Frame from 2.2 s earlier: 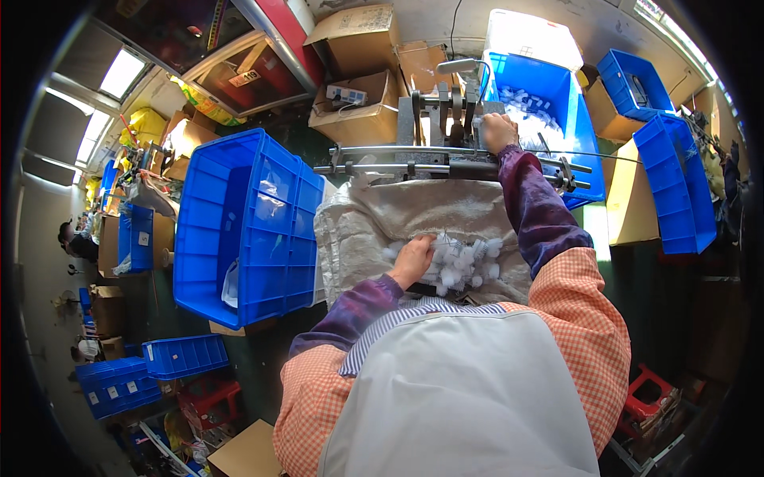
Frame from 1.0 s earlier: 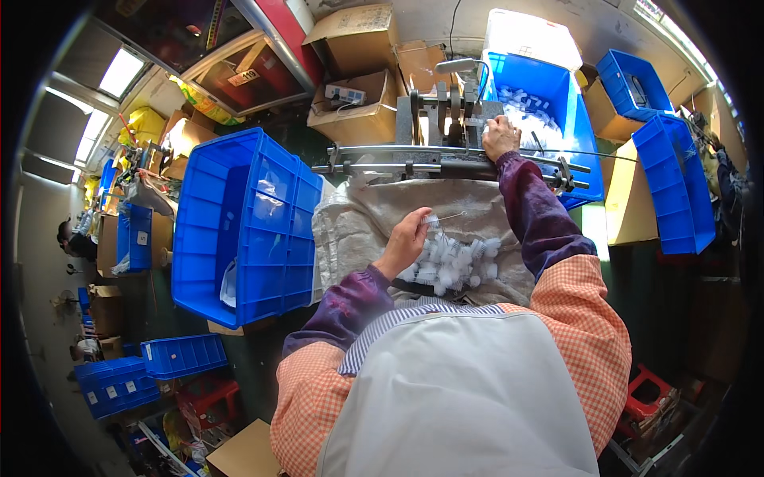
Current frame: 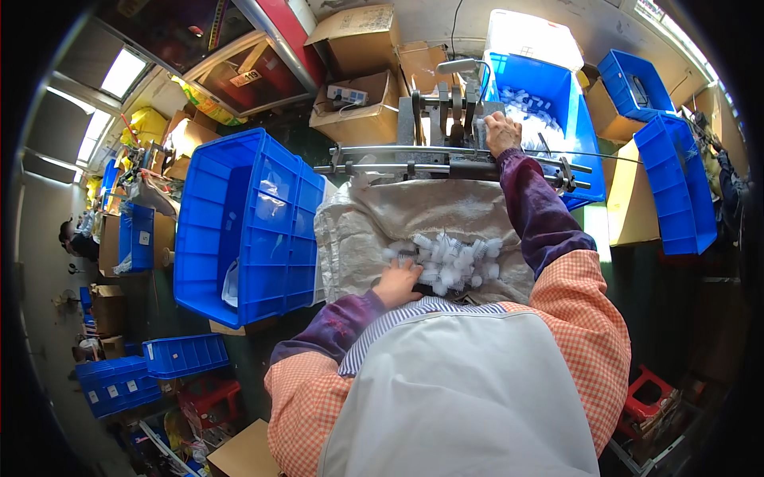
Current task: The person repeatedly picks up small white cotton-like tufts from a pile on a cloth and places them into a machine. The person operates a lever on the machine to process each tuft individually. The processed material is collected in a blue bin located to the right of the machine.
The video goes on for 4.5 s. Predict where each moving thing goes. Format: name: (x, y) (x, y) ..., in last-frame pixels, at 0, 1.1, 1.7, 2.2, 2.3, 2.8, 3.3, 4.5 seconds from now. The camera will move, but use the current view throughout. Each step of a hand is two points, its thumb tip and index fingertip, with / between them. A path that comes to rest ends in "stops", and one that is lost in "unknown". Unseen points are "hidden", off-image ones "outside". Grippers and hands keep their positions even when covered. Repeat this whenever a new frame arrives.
black strip: (425, 289) (401, 265) (417, 253) (418, 249) (424, 248) (426, 255) (386, 266) hidden
sliding machine carriage: (474, 171) (458, 171) (480, 170) stops
white tuft on wire: hidden (426, 221) (418, 204) (429, 201) (437, 200) (437, 207) (492, 127) (485, 126)
left hand: (421, 296)/(418, 272) (422, 235)/(421, 214) (418, 211)/(415, 203) (427, 208)/(421, 201) (433, 208)/(428, 203) (431, 215)/(432, 210) (374, 230)/(379, 232) (388, 227)/(385, 217)
right hand: (488, 126)/(487, 121) (475, 132)/(481, 127) (496, 131)/(499, 123) (495, 152)/(496, 145) (463, 191)/(455, 185) (447, 203)/(437, 198) (496, 131)/(492, 124) (490, 132)/(497, 127)

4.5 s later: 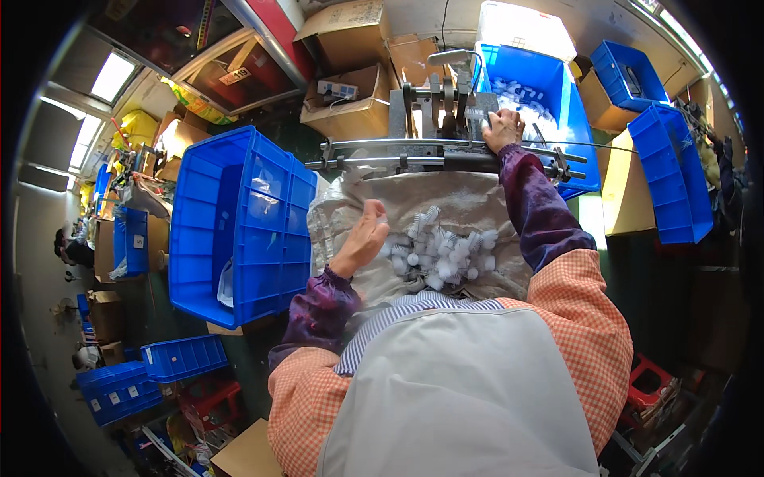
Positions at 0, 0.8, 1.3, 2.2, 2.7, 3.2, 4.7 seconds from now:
sliding machine carriage: (470, 162) (470, 163) (470, 164) (471, 164) (471, 164) (443, 163) (472, 162)
white tuft on wire: (383, 218) (420, 203) (448, 186) (475, 115) (480, 117) hidden hidden
white tuft on wire: hidden hidden hidden hidden (435, 222) (432, 228) (478, 117)
left hand: (384, 220)/(381, 211) (418, 202)/(419, 195) (441, 189)/(439, 180) (424, 225)/(425, 214) (432, 227)/(438, 215) (425, 221)/(435, 206) (447, 228)/(443, 227)
right hand: (486, 124)/(493, 119) (488, 123)/(491, 116) (470, 165)/(463, 149) (477, 116)/(479, 112) (487, 125)/(492, 119) (465, 125)/(469, 117) (481, 118)/(481, 113)

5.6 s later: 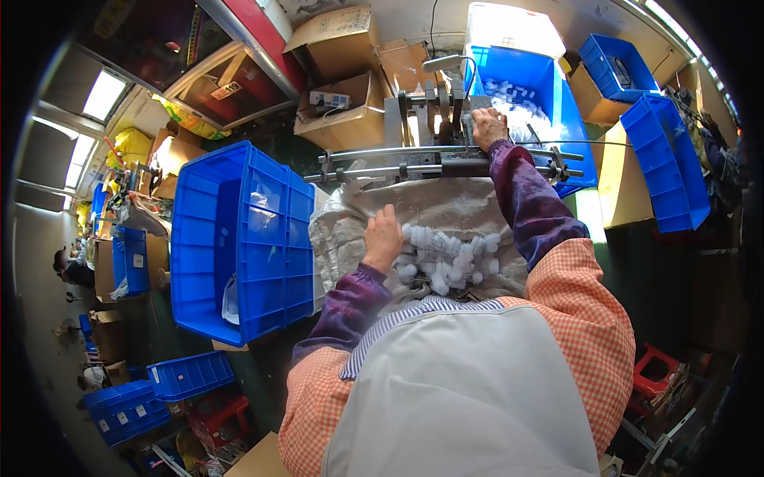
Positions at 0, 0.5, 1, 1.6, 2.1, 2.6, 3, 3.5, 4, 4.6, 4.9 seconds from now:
sliding machine carriage: (468, 168) (466, 168) (461, 168) (465, 168) (465, 170) (465, 170) (465, 170) (469, 168) (468, 167) (468, 168) (445, 168)
white tuft on wire: (405, 230) (408, 225) (412, 212) (418, 204) (451, 198) (456, 181) (480, 120) (470, 119) (469, 120) (476, 121) (478, 121)
left hand: (397, 222)/(392, 213) (404, 222)/(403, 214) (405, 216)/(409, 203) (414, 208)/(412, 199) (426, 205)/(425, 196) (446, 210)/(433, 191) (430, 240)/(432, 238) (420, 233)/(418, 223) (413, 228)/(413, 220) (412, 225)/(411, 217) (409, 218)/(409, 209)
right hand: (473, 121)/(474, 118) (472, 120)/(471, 116) (471, 126)/(476, 122) (482, 126)/(484, 119) (525, 114)/(528, 100) (471, 185)/(455, 177) (485, 121)/(485, 117) (475, 122)/(475, 116) (474, 122)/(474, 116) (481, 127)/(485, 119) (460, 128)/(465, 122)

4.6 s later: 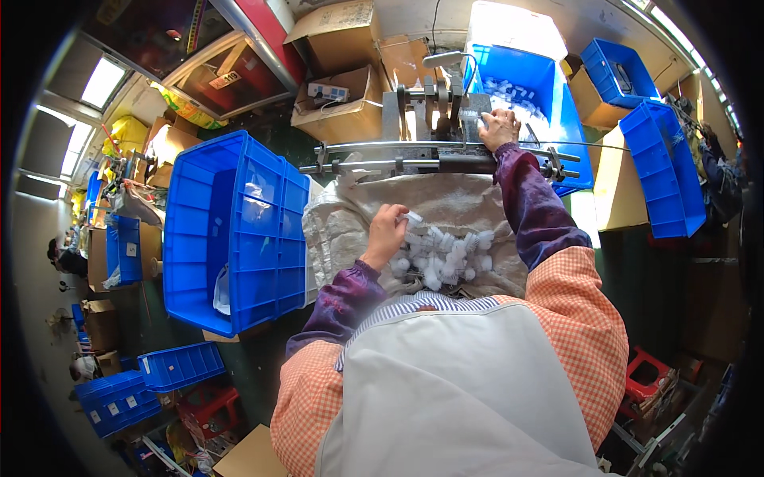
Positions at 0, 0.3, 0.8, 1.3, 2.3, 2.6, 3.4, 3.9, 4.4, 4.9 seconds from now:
sliding machine carriage: (467, 165) (443, 163) (464, 164) (461, 164) (467, 165) stops
white tuft on wire: (413, 217) (411, 213) (410, 204) (441, 184) (471, 116) (467, 116) (487, 118) hidden hidden hidden
white tuft on wire: hidden hidden hidden hidden hidden (409, 224) (412, 198) (446, 160) (468, 116) (474, 117)
left hand: (407, 219)/(407, 211) (405, 212)/(406, 203) (404, 205)/(402, 195) (435, 188)/(432, 177) (413, 237)/(410, 223) (407, 227)/(407, 217) (413, 199)/(414, 190) (438, 187)/(432, 175) (408, 238)/(410, 227) (408, 229)/(410, 216)
right hand: (481, 125)/(486, 117) (460, 125)/(465, 119) (483, 123)/(484, 115) (470, 163)/(461, 149) (476, 117)/(477, 113) (477, 126)/(482, 119) (490, 117)/(494, 113) (458, 162)/(449, 153) (472, 119)/(473, 114) (481, 124)/(487, 118)

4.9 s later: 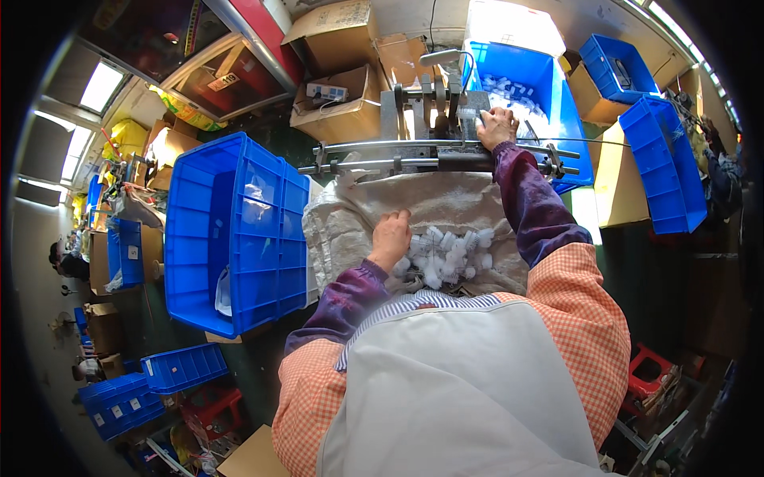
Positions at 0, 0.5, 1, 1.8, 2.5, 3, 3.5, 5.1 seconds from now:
sliding machine carriage: (466, 162) (439, 162) (466, 163) (465, 162) (466, 163) (441, 161) (468, 164) (459, 162)
white tuft on wire: (472, 114) (490, 111) (509, 109) hidden hidden hidden hidden hidden
white tuft on wire: hidden (406, 205) (426, 191) (465, 113) (472, 115) (494, 110) (516, 105) hidden
white tuft on wire: hidden hidden hidden hidden hidden (406, 203) (426, 193) (463, 115)
left hand: (407, 228)/(408, 215) (406, 207)/(409, 198) (421, 193)/(420, 187) (411, 234)/(408, 222) (405, 220)/(403, 203) (406, 206)/(405, 195) (424, 195)/(420, 188) (398, 226)/(398, 219)
right hand: (478, 122)/(484, 116) (457, 123)/(461, 116) (510, 110)/(515, 103) (471, 117)/(472, 113) (478, 125)/(482, 116) (460, 123)/(463, 116) (511, 113)/(520, 102) (471, 125)/(476, 118)

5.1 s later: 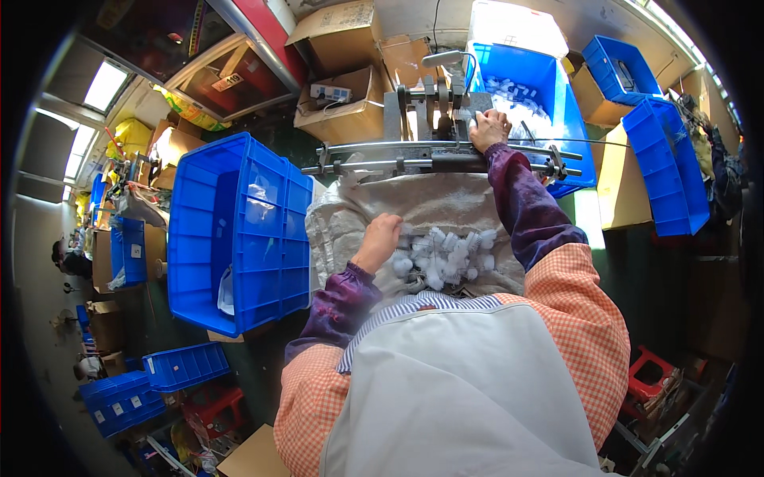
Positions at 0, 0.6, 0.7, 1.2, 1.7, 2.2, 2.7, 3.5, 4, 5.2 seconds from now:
sliding machine carriage: (460, 163) (462, 163) (468, 163) (464, 162) (465, 163) (464, 163) (465, 163) (428, 163) (468, 162) (465, 164)
white tuft on wire: (463, 116) (477, 117) (485, 115) hidden hidden hidden hidden hidden hidden hidden
white tuft on wire: (402, 227) (414, 213) (423, 206) (450, 171) (467, 114) (467, 114) (467, 114) (479, 114) (487, 114) hidden
white tuft on wire: hidden hidden hidden hidden hidden hidden hidden (409, 218) (421, 206) (463, 113)
left hand: (399, 227)/(399, 220) (405, 216)/(406, 205) (415, 211)/(415, 200) (439, 189)/(434, 174) (405, 258)/(403, 252) (394, 259)/(396, 253) (390, 239)/(390, 238) (400, 215)/(402, 208) (413, 205)/(412, 197) (395, 257)/(396, 252)
right hand: (471, 126)/(476, 119) (477, 123)/(480, 116) (489, 120)/(490, 113) (457, 170)/(446, 159) (469, 116)/(471, 113) (470, 116)/(473, 112) (466, 115)/(469, 113) (453, 123)/(456, 117) (492, 118)/(493, 111) (464, 116)/(466, 113)

